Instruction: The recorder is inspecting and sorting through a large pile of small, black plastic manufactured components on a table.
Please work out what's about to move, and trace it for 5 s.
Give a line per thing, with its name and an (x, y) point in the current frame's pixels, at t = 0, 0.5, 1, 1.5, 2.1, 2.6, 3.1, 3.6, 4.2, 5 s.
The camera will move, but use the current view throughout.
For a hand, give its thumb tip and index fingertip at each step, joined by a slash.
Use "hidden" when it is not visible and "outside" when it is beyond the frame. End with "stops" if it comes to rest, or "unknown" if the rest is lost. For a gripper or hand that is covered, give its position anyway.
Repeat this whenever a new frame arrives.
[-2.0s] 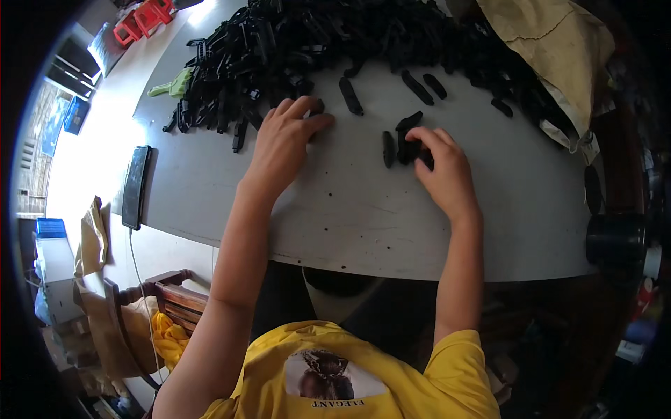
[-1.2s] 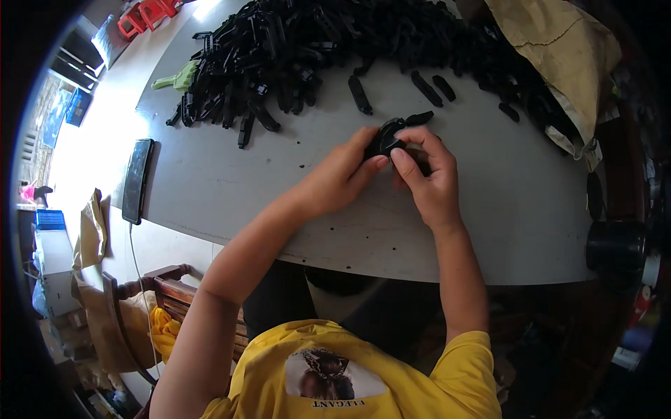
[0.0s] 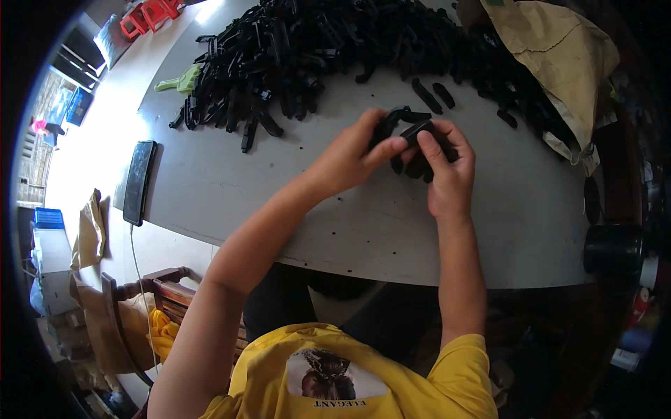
long black plastic clip: (389, 124) (407, 145) hidden hidden hidden hidden hidden hidden hidden hidden
long black plastic clip: (268, 123) (268, 123) (275, 134) (329, 246) (338, 268) (345, 297) (350, 312) hidden hidden hidden
long black plastic clip: (250, 135) (250, 135) (250, 135) (250, 135) (250, 135) (250, 135) (250, 135) (250, 135) (307, 212) (368, 267)
short black plastic insert: (396, 161) (397, 156) (398, 151) (375, 253) (358, 270) (362, 289) (362, 306) hidden hidden hidden
short black plastic insert: (416, 117) (416, 117) (416, 117) (416, 117) (416, 117) (416, 117) (416, 117) (416, 117) (348, 237) (341, 296)
short black plastic insert: (415, 132) (423, 144) hidden hidden hidden hidden hidden hidden hidden hidden
left hand: (396, 138)/(386, 117) (410, 156)/(419, 130) (260, 129)/(273, 111) (340, 242)/(336, 219) (352, 287)/(343, 248) (350, 310)/(350, 274) (351, 324)/(347, 300) (240, 222)/(230, 202) (321, 237)/(300, 204) (360, 286)/(361, 248)
right hand: (421, 132)/(420, 126) (412, 140)/(411, 130) (396, 151)/(407, 149) (344, 273)/(348, 266) (363, 284)/(371, 274) (350, 312)/(366, 259) (356, 322)/(368, 289) (400, 257)/(401, 236) (356, 208)/(363, 198) (363, 284)/(373, 244)

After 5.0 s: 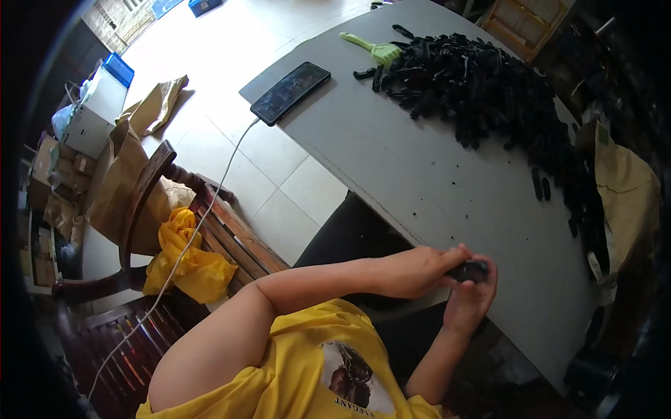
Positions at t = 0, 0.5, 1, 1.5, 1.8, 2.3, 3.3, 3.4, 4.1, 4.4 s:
long black plastic clip: hidden hidden hidden hidden hidden hidden (441, 221) (440, 230) (450, 290) (450, 294)
short black plastic insert: hidden hidden hidden hidden hidden hidden (479, 291) (475, 292) (451, 299) (444, 303)
left hand: (453, 283)/(467, 256) (437, 254)/(445, 239) (538, 206)/(556, 168) (540, 197)/(553, 171) (517, 209)/(535, 188) (450, 232)/(478, 209) (443, 217)/(449, 209) (446, 218)/(450, 212) (435, 313)/(453, 286) (436, 314)/(457, 287)
right hand: (468, 278)/(476, 257) (482, 283)/(477, 281) (571, 169)/(572, 168) (549, 158)/(556, 158) (532, 174)/(541, 172) (481, 194)/(493, 190) (474, 289)/(483, 278) (472, 293)/(482, 279) (448, 303)/(458, 294) (449, 308)/(455, 302)

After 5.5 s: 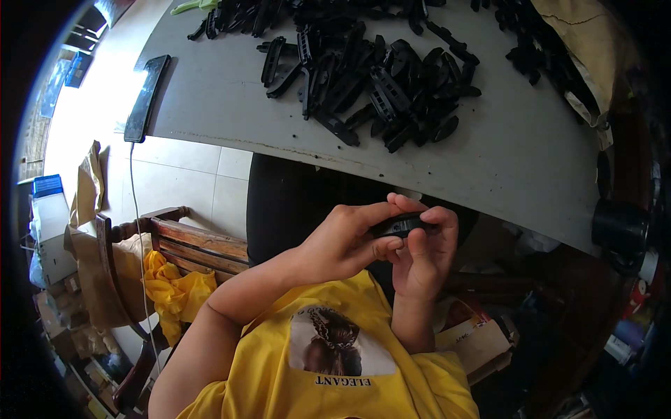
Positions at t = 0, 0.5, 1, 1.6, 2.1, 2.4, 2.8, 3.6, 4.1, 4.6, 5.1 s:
long black plastic clip: (337, 127) (317, 131) (379, 181) (407, 214) hidden hidden hidden hidden hidden hidden hidden
short black plastic insert: (446, 129) (461, 144) (402, 209) (412, 217) hidden hidden hidden hidden hidden hidden hidden
long black plastic clip: hidden hidden hidden hidden hidden (402, 167) (412, 193) hidden hidden hidden hidden
long black plastic clip: hidden hidden hidden hidden hidden hidden hidden hidden (304, 111) (384, 176) hidden
left hand: (400, 247)/(404, 214) (309, 147)/(310, 122) (387, 214)/(370, 168) (397, 231)/(395, 200) (334, 102)/(321, 91) (398, 191)/(390, 142) (398, 223)/(400, 169) (307, 129)/(306, 107) (294, 125)/(289, 117) (377, 204)/(377, 163) (350, 111)/(341, 102)
right hand: (420, 234)/(429, 198) (454, 148)/(455, 129) (382, 214)/(388, 196) (408, 210)/(408, 189) (437, 148)/(443, 135) (413, 199)/(410, 185) (425, 198)/(426, 208) (405, 188)/(407, 179) (407, 160)/(416, 151) (387, 196)/(400, 166) (420, 161)/(433, 144)

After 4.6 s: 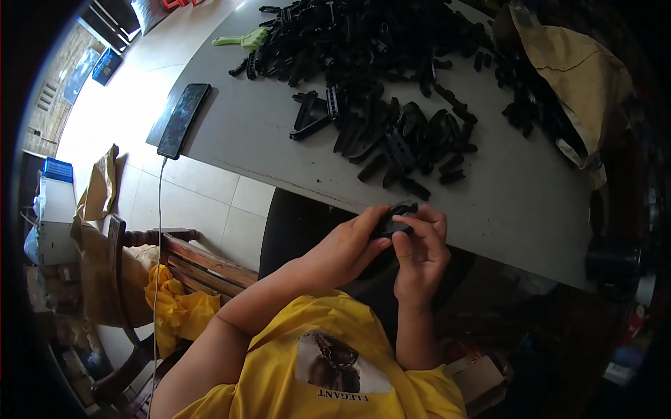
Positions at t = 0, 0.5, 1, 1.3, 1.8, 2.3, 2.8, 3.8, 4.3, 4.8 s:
long black plastic clip: hidden hidden (364, 151) (403, 206) hidden hidden hidden hidden hidden hidden
short black plastic insert: (415, 189) (415, 189) (413, 205) (412, 217) hidden hidden hidden hidden hidden hidden
long black plastic clip: hidden hidden hidden hidden hidden (367, 150) (407, 206) hidden hidden hidden
short black plastic insert: (452, 177) (452, 177) (452, 177) (452, 177) (452, 177) (456, 189) (420, 220) hidden hidden hidden
long black plastic clip: hidden hidden hidden hidden hidden hidden (386, 153) (383, 153) (380, 161) (411, 210)
left hand: (385, 242)/(387, 208) (368, 162)/(361, 154) (358, 161)/(353, 152) (400, 234)/(400, 197) (376, 207)/(393, 184) (359, 160)/(372, 152) (412, 233)/(397, 214) (364, 159)/(370, 152) (386, 175)/(386, 159) (403, 231)/(408, 206)
right hand: (395, 234)/(407, 210) (423, 207)/(435, 193) (420, 203)/(424, 194) (414, 226)/(425, 205) (441, 219)/(452, 205) (453, 188)/(459, 179) (423, 226)/(427, 211) (373, 200)/(382, 186) (410, 201)/(417, 189) (420, 227)/(436, 204)

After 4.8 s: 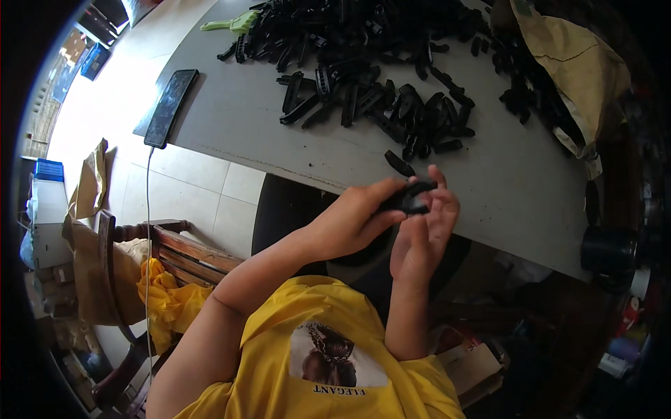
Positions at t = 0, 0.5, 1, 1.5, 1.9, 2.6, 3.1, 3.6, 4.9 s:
short black plastic insert: (399, 163) (399, 164) (398, 189) (412, 205) hidden hidden hidden hidden hidden
long black plastic clip: (349, 106) (348, 105) (387, 138) (410, 194) hidden hidden hidden hidden hidden
long black plastic clip: (320, 114) (320, 114) (320, 114) (320, 114) (320, 118) (405, 184) (408, 200) hidden hidden
left hand: (400, 217)/(405, 191) (332, 111)/(352, 97) (382, 146)/(379, 137) (395, 218)/(392, 197) (327, 133)/(319, 110) (392, 214)/(395, 176) (391, 229)/(394, 191) (372, 226)/(378, 206) (400, 224)/(408, 190)
right hand: (418, 213)/(435, 189) (405, 173)/(409, 154) (408, 193)/(402, 180) (414, 200)/(416, 180) (461, 161)/(464, 158) (406, 210)/(417, 204) (397, 222)/(430, 193) (385, 232)/(400, 223) (415, 210)/(427, 180)

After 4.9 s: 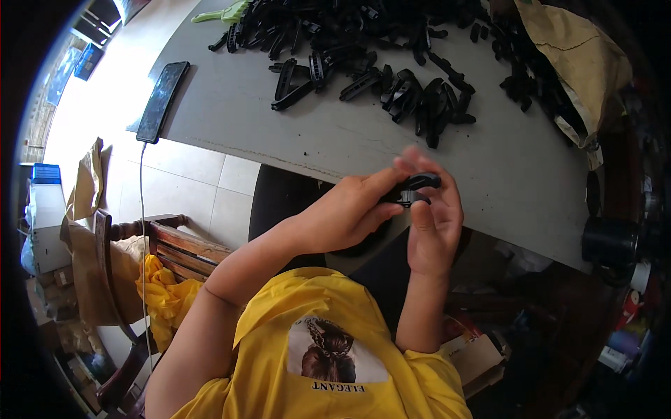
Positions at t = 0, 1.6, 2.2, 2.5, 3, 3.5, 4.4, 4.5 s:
long black plastic clip: (360, 85) (403, 180) hidden hidden hidden hidden hidden hidden
long black plastic clip: (292, 96) (292, 96) (285, 99) (275, 125) (386, 162) (398, 202) hidden hidden
long black plastic clip: hidden hidden (278, 80) (278, 80) (278, 80) (278, 80) (343, 119) (359, 127)
left hand: (398, 213)/(406, 178) (411, 204)/(404, 176) (323, 120)/(306, 99) (284, 126)/(267, 117) (386, 189)/(381, 158) (379, 223)/(393, 189) (318, 122)/(320, 118) (338, 132)/(348, 129)
right hand: (414, 199)/(426, 167) (433, 185)/(425, 162) (469, 141)/(474, 140) (466, 137)/(472, 123) (397, 183)/(404, 163) (399, 204)/(399, 181) (447, 131)/(453, 117) (453, 137)/(458, 124)

